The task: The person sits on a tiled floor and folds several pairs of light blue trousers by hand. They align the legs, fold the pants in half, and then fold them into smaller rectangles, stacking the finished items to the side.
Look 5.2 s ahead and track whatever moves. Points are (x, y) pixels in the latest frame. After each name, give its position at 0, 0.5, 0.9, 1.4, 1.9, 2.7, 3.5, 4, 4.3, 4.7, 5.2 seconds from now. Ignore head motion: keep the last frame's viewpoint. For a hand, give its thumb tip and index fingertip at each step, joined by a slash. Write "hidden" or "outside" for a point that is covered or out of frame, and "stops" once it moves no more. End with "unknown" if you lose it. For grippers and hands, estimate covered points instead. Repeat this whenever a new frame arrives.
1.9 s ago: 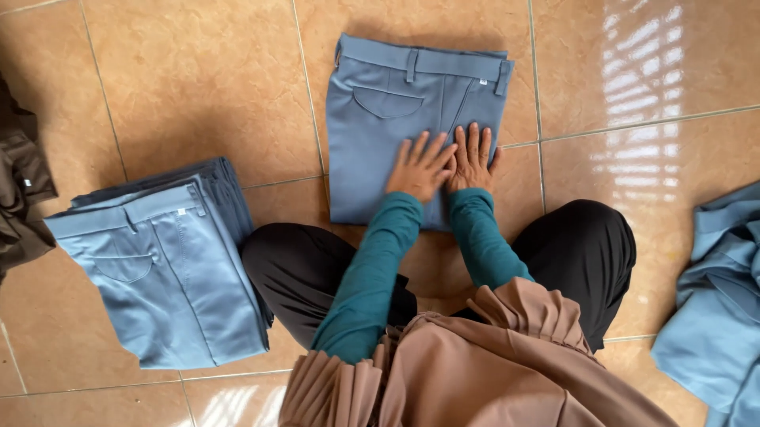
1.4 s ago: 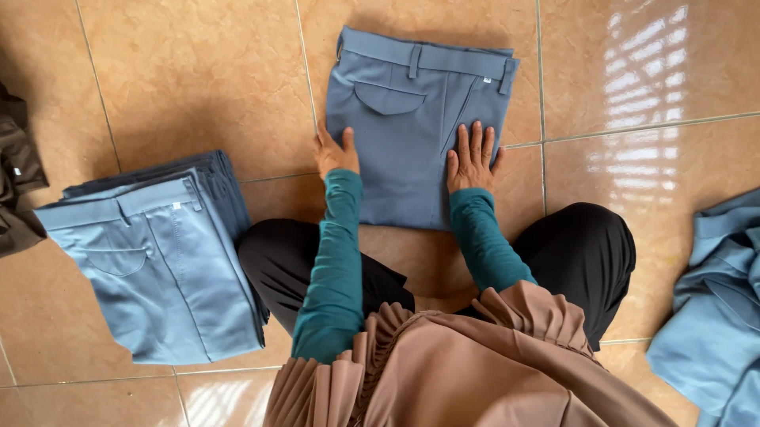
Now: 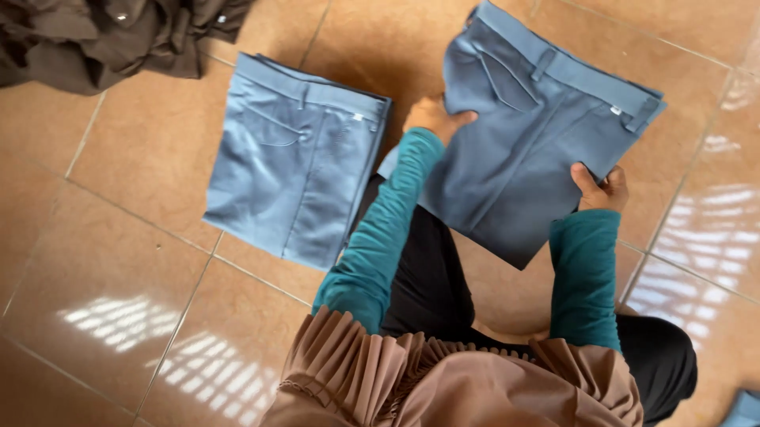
folded light blue trousers: (528, 136) (295, 136) (303, 160) (281, 159) stops
left hand: (476, 115)/(452, 100) (241, 131)/(214, 125) (259, 151)/(226, 148) (334, 116)/(304, 98) (339, 121)/(312, 105) (343, 122)/(315, 105) (518, 166)/(513, 133) (719, 320)/(751, 295) outside outside outside/(729, 383)
right hand: (575, 165)/(593, 178) (346, 148)/(364, 137) (341, 176)/(359, 165) (340, 107)/(349, 73) (346, 117)/(353, 85) (345, 116)/(351, 81) (521, 165)/(551, 144) (708, 320)/(754, 329) outside outside outside

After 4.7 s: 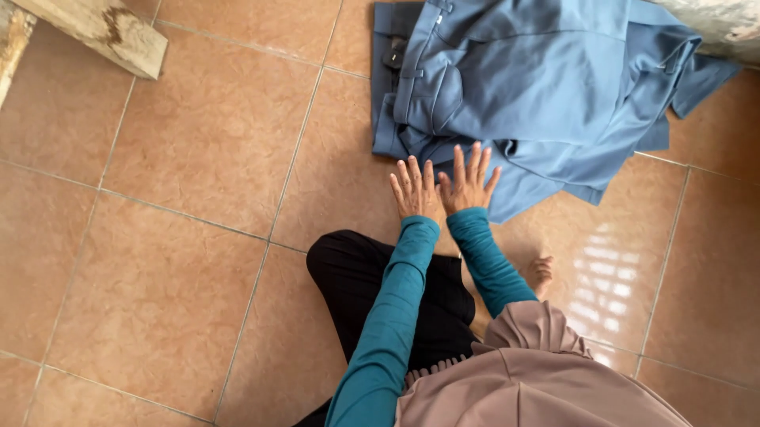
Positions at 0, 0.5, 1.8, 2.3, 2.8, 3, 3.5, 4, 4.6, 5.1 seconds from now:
light blue trousers: (534, 77) (525, 92) (472, 109) (439, 123) (423, 139) (427, 147) (412, 158) (422, 152) (396, 151) (322, 144)
left hand: (439, 185)/(427, 161) (421, 139)/(391, 137) (374, 164)/(367, 156) (255, 132)/(252, 154) (291, 193)/(288, 192) (283, 195)/(284, 202) (280, 189)/(249, 200) (264, 179)/(248, 186) (201, 174)/(183, 184) (91, 194)/(57, 206)
right hand: (439, 174)/(456, 147) (440, 171)/(426, 162) (344, 76)/(368, 45) (335, 166)/(322, 155) (308, 208)/(288, 181) (316, 124)/(318, 120) (289, 207)/(290, 203) (375, 180)/(379, 169) (407, 131)/(402, 127) (374, 147)/(377, 151)

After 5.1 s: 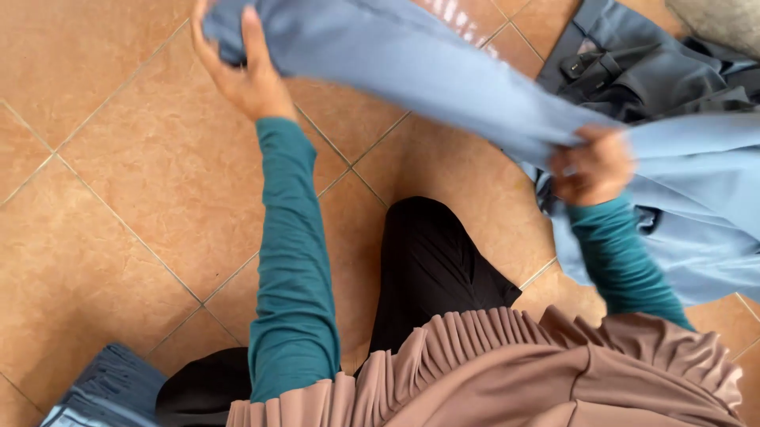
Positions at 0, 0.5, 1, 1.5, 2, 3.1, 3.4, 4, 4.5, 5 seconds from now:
light blue trousers: (522, 113) (439, 126) (282, 171) (223, 224) (233, 217) (205, 257) (219, 240) (189, 267) (211, 252) (195, 269)
left hand: (245, 13)/(201, 2) (244, 188)/(215, 200) (121, 321)/(99, 344) (206, 250)/(234, 241) (196, 247)/(209, 252) (115, 329)/(120, 341) (232, 288)/(194, 288) (250, 283)/(246, 280) (258, 297)/(257, 296) (252, 302)/(251, 303)
right hand: (563, 147)/(560, 152) (430, 162)/(437, 166) (284, 214)/(290, 219) (241, 267)/(243, 263) (286, 233)/(293, 235) (340, 232)/(325, 232) (369, 179)/(385, 153) (282, 186)/(288, 176) (364, 189)/(378, 175) (305, 225)/(308, 196)

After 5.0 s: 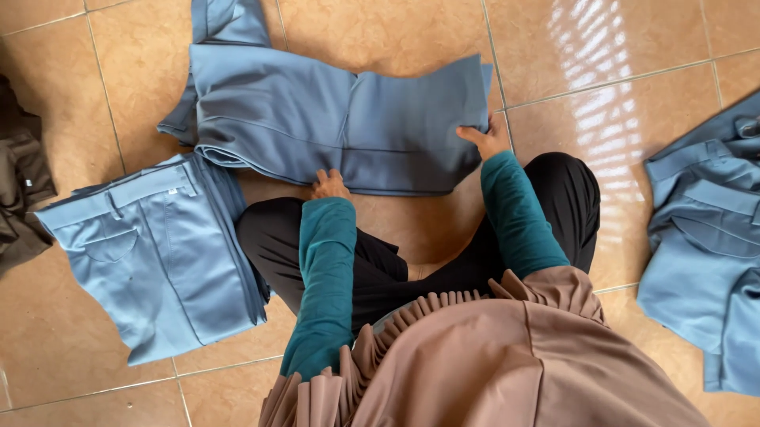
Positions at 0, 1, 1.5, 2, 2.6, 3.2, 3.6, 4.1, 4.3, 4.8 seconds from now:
light blue trousers: (323, 122) (336, 123) (336, 125) (339, 124) (409, 117) (354, 96) (355, 106) (354, 105) (372, 113) (456, 142)
left hand: (336, 184)/(336, 184) (351, 178)/(347, 179) (351, 190)/(349, 188) (358, 169)/(347, 144) (471, 164)/(466, 141) (395, 121)/(414, 118) (373, 138)/(365, 129) (368, 157)/(365, 129) (388, 167)/(382, 138) (463, 185)/(469, 170)
right hand: (445, 131)/(460, 110) (493, 172)/(492, 149) (496, 178)/(496, 147) (483, 155)/(502, 148) (586, 93)/(593, 59) (421, 91)/(439, 62) (471, 123)/(480, 104) (518, 135)/(532, 123) (530, 129)/(532, 109) (503, 129)/(512, 95)

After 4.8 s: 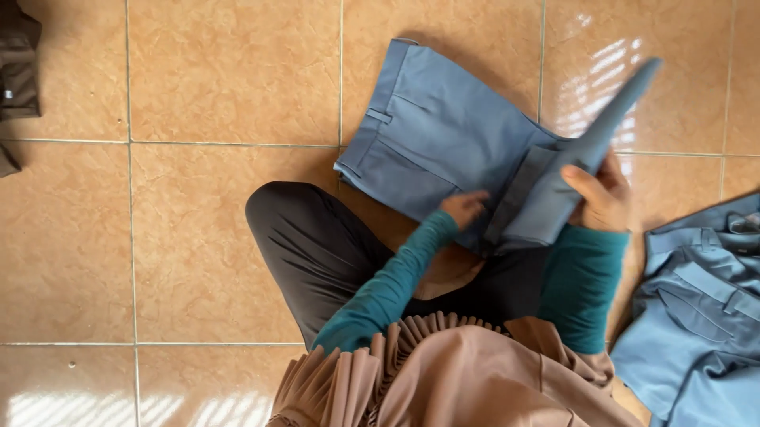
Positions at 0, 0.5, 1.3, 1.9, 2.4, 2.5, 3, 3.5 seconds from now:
light blue trousers: (493, 166) (442, 138) (442, 139) (397, 148) (402, 123) (406, 122) (430, 137) (423, 141)
left hand: (479, 207)/(487, 195) (377, 151)/(364, 148) (380, 161)/(354, 156) (382, 130)/(351, 107) (450, 205)/(443, 230) (445, 193)/(432, 215) (375, 174)/(356, 157) (449, 211)/(450, 183)
right hand: (565, 170)/(579, 139) (435, 170)/(441, 150) (431, 229)/(436, 179) (447, 209)/(450, 192) (460, 190)/(484, 160) (467, 186)/(494, 152) (501, 157)/(512, 144) (492, 88)/(501, 88)

